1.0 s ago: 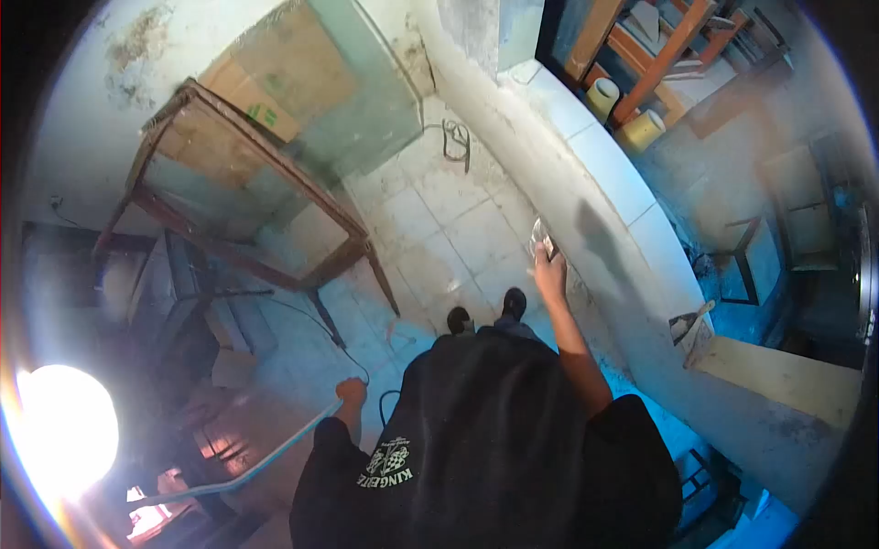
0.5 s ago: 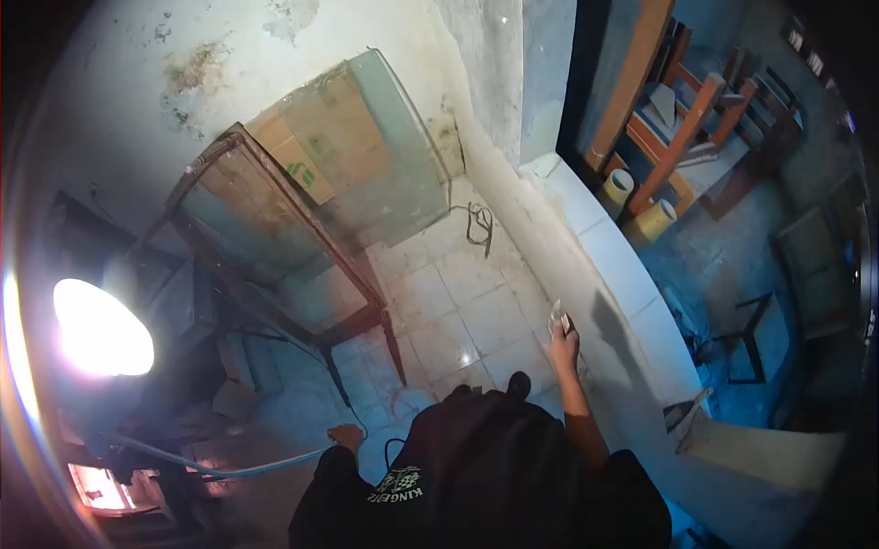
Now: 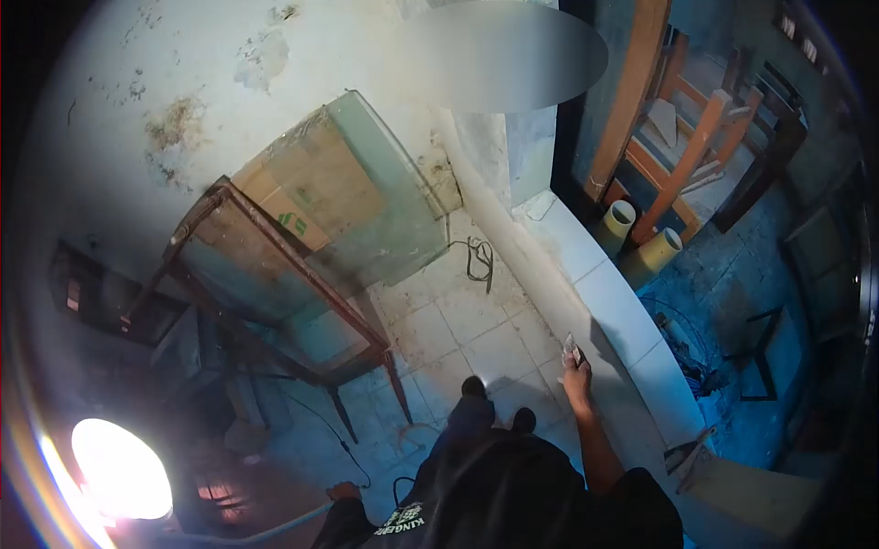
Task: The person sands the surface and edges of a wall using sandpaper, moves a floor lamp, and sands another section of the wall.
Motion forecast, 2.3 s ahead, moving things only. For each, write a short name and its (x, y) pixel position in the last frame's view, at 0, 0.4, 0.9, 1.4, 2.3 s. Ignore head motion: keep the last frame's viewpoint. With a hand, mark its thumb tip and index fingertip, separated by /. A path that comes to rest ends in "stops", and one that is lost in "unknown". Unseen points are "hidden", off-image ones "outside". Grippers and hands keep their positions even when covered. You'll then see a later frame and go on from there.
floor lamp with thin white pole: (254, 535) (278, 517) (336, 470) (461, 348) (461, 348)
folded sandpaper: (571, 353) (535, 233) (512, 147) (526, 156) (531, 145)
left hand: (352, 489)/(350, 490) (355, 441)/(351, 439) (470, 99)/(467, 92) (508, 66)/(498, 66) (509, 76)/(499, 72)
right hand: (570, 354)/(573, 352) (532, 234)/(532, 236) (510, 160)/(524, 143) (520, 166)/(536, 153) (537, 156)/(548, 140)

